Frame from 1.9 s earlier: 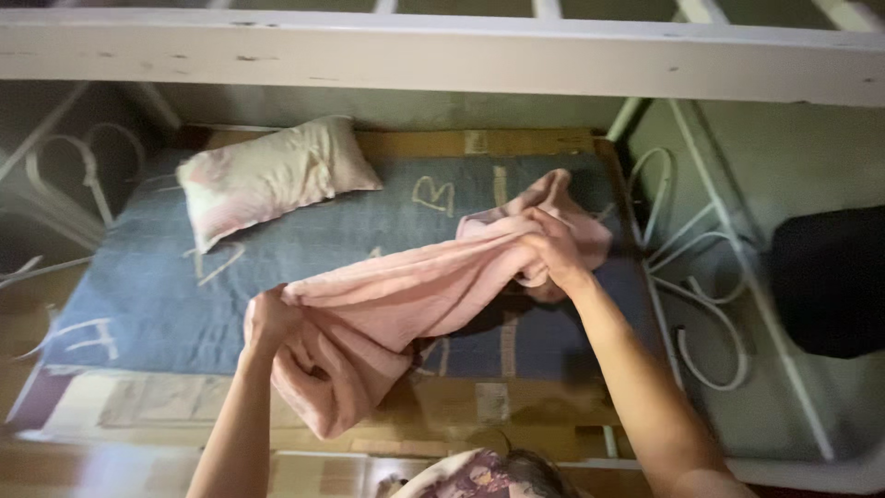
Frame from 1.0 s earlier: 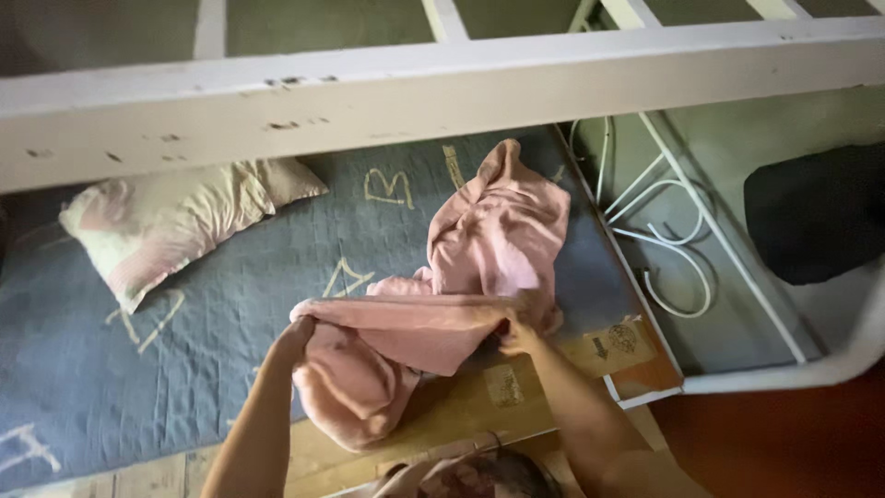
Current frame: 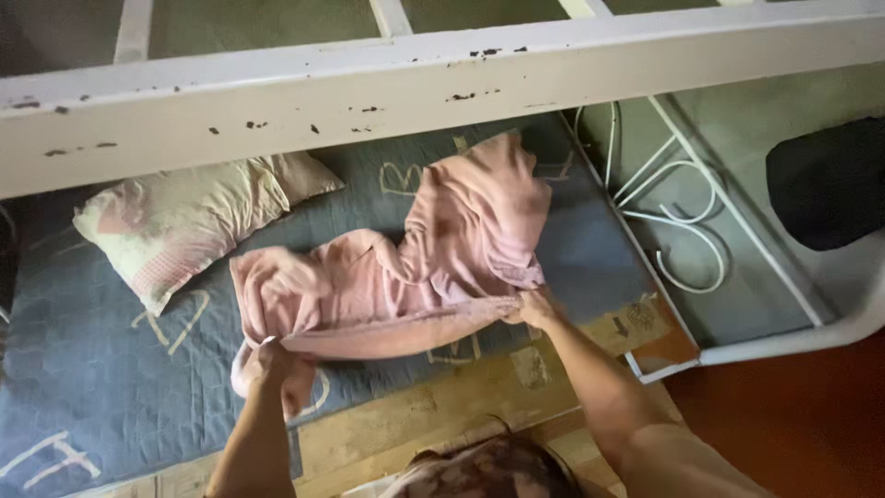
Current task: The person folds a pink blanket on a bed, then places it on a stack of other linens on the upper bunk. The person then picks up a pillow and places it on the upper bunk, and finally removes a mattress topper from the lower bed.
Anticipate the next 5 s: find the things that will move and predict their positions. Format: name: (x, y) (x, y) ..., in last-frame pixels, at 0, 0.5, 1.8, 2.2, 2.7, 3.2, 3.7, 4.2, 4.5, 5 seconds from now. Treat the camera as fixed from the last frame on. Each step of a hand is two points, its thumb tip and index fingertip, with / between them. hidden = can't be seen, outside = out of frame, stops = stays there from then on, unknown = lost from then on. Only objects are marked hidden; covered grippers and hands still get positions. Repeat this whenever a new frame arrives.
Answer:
pink blanket: (408, 284) (418, 273) (480, 253) (483, 274) (466, 283) (449, 287) (447, 293) (456, 288) (454, 288) (460, 276)
left hand: (299, 351)/(271, 330) (414, 319)/(402, 275) (426, 306)/(416, 297) (466, 308)/(455, 303) (464, 307)/(453, 304) (437, 319)/(428, 318) (396, 327)/(389, 328) (408, 304)/(401, 306) (408, 308)/(401, 312) (424, 309)/(419, 315)
right hand: (502, 312)/(517, 283) (455, 295)/(448, 276) (515, 253)/(505, 227) (528, 296)/(512, 263) (474, 322)/(468, 298) (466, 327)/(473, 303) (500, 290)/(495, 276) (471, 308)/(467, 300) (445, 333)/(438, 311) (461, 312)/(457, 286)

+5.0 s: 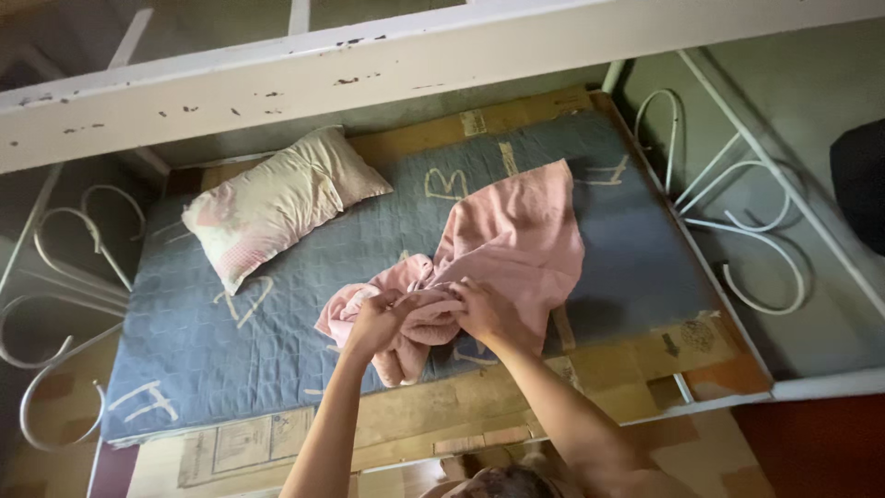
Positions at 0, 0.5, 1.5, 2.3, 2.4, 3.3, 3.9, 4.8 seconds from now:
pink blanket: (456, 270) (485, 266) (491, 259) (471, 267) (466, 265) (460, 272) (485, 267) (494, 262)
left hand: (412, 298)/(412, 305) (425, 292)/(424, 302) (448, 282)/(448, 290) (422, 278)/(421, 287) (416, 283)/(415, 291) (425, 308)/(418, 309) (400, 279)/(394, 287) (526, 302)/(519, 289)
right hand: (458, 306)/(456, 280) (478, 300)/(477, 292) (513, 282)/(505, 271) (442, 314)/(441, 291) (444, 313)/(442, 295) (450, 332)/(445, 318) (517, 281)/(505, 263) (535, 310)/(512, 281)

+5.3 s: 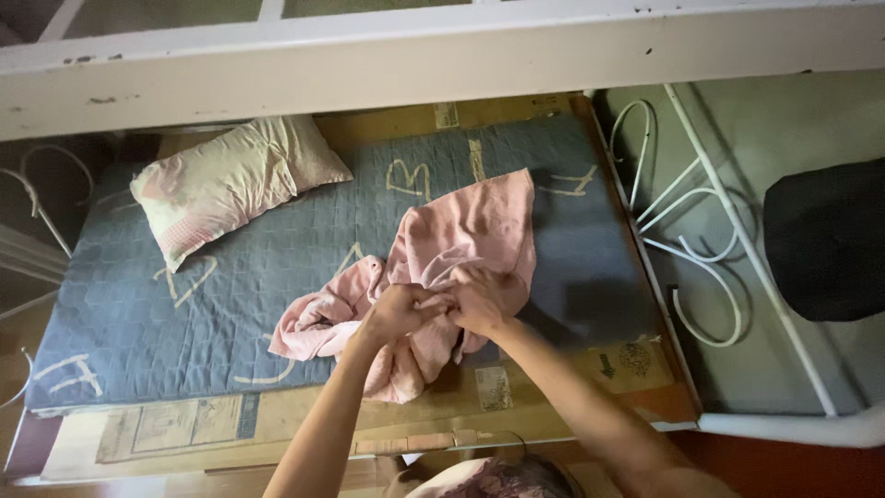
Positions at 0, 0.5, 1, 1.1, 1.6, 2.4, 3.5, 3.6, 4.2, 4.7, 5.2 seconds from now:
pink blanket: (419, 274) (419, 289) (410, 288) (406, 285) (371, 308) (343, 320) (402, 324) (406, 326) (423, 311) (412, 311) (387, 310)
left hand: (445, 311)/(448, 300) (406, 311)/(402, 308) (343, 290)/(339, 289) (330, 285)/(326, 285) (396, 318)/(389, 276) (395, 326)/(396, 321) (419, 304)/(412, 296) (419, 309)/(409, 298) (504, 311)/(491, 284) (469, 293)/(466, 276) (451, 328)/(447, 308)
right hand: (451, 317)/(447, 299) (480, 313)/(486, 282) (512, 298)/(514, 279) (510, 297)/(512, 279) (434, 294)/(431, 287) (418, 325)/(410, 291) (479, 313)/(477, 296) (501, 309)/(493, 293) (507, 311)/(493, 291) (513, 298)/(505, 278) (490, 301)/(485, 293)

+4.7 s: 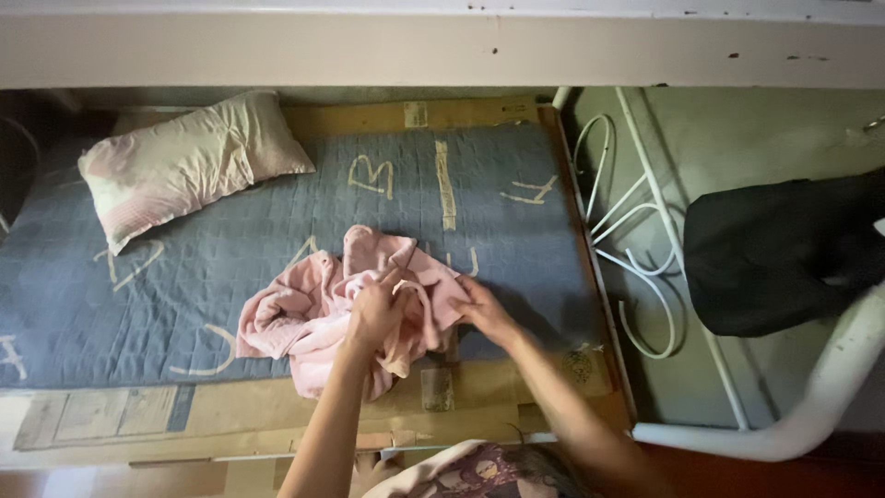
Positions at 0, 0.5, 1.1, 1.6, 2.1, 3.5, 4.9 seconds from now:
pink blanket: (348, 307) (324, 305) (301, 311) (327, 317) (362, 339) (383, 359) (326, 304)
left hand: (405, 292)/(406, 276) (384, 327)/(383, 307) (377, 321)/(383, 311) (351, 325)/(346, 309) (266, 338)/(252, 316) (461, 339)/(466, 303) (100, 190)/(119, 192)
right hand: (452, 301)/(447, 281) (429, 302)/(427, 295) (407, 311)/(401, 313) (465, 314)/(455, 307) (559, 337)/(552, 327) (463, 342)/(458, 336) (535, 311)/(537, 296)

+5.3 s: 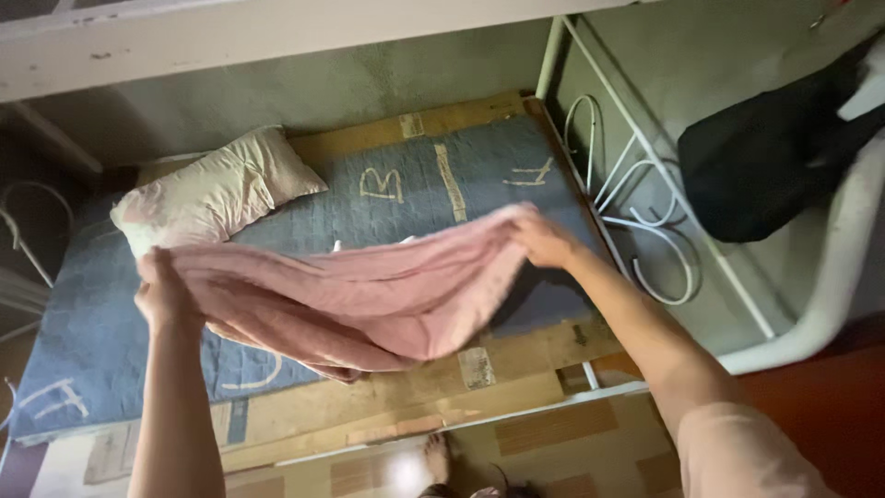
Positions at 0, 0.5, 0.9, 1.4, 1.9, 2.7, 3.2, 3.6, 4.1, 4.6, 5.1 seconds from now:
pink blanket: (357, 302) (432, 342) (429, 369) (448, 352) (428, 348) (437, 340) (425, 371) (458, 413) (448, 427) (441, 410) (353, 220)
left hand: (153, 249)/(174, 259) (467, 346)/(437, 315) (492, 339)/(448, 319) (451, 341)/(441, 342) (456, 348)/(451, 355) (355, 351)/(345, 360) (301, 400)/(291, 393) (287, 453)/(256, 432) outside/(285, 489) (321, 374)/(308, 367) (129, 170)/(141, 145)
right hand: (518, 243)/(500, 236) (473, 285)/(463, 276) (472, 304)/(470, 298) (499, 271)/(487, 232) (455, 340)/(462, 344) (531, 313)/(539, 306) (567, 321)/(577, 317) (675, 329)/(670, 327) (638, 345)/(607, 346) (578, 336)/(547, 353) (578, 119)/(545, 117)

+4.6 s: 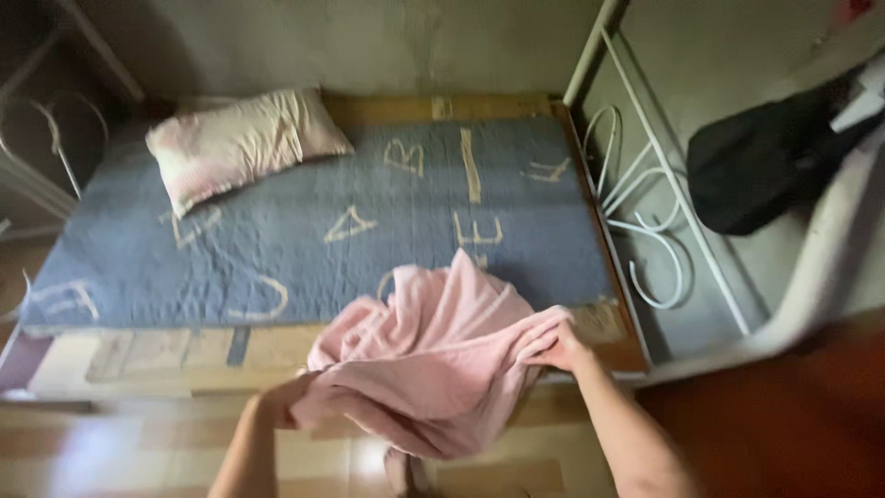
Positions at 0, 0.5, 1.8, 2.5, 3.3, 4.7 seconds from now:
pink blanket: (429, 353) (387, 140) (385, 271) (362, 277) (397, 285) (387, 448)
left hand: (327, 296)/(315, 293) (206, 66)/(216, 53) (247, 263)/(239, 267) (461, 332)/(449, 282) (445, 342)/(446, 332) (439, 470)/(431, 452)
right hand: (563, 308)/(532, 323) (589, 75)/(563, 72) (555, 283)/(548, 276) (468, 294)/(467, 278) (482, 309)/(476, 268) (448, 456)/(433, 438)

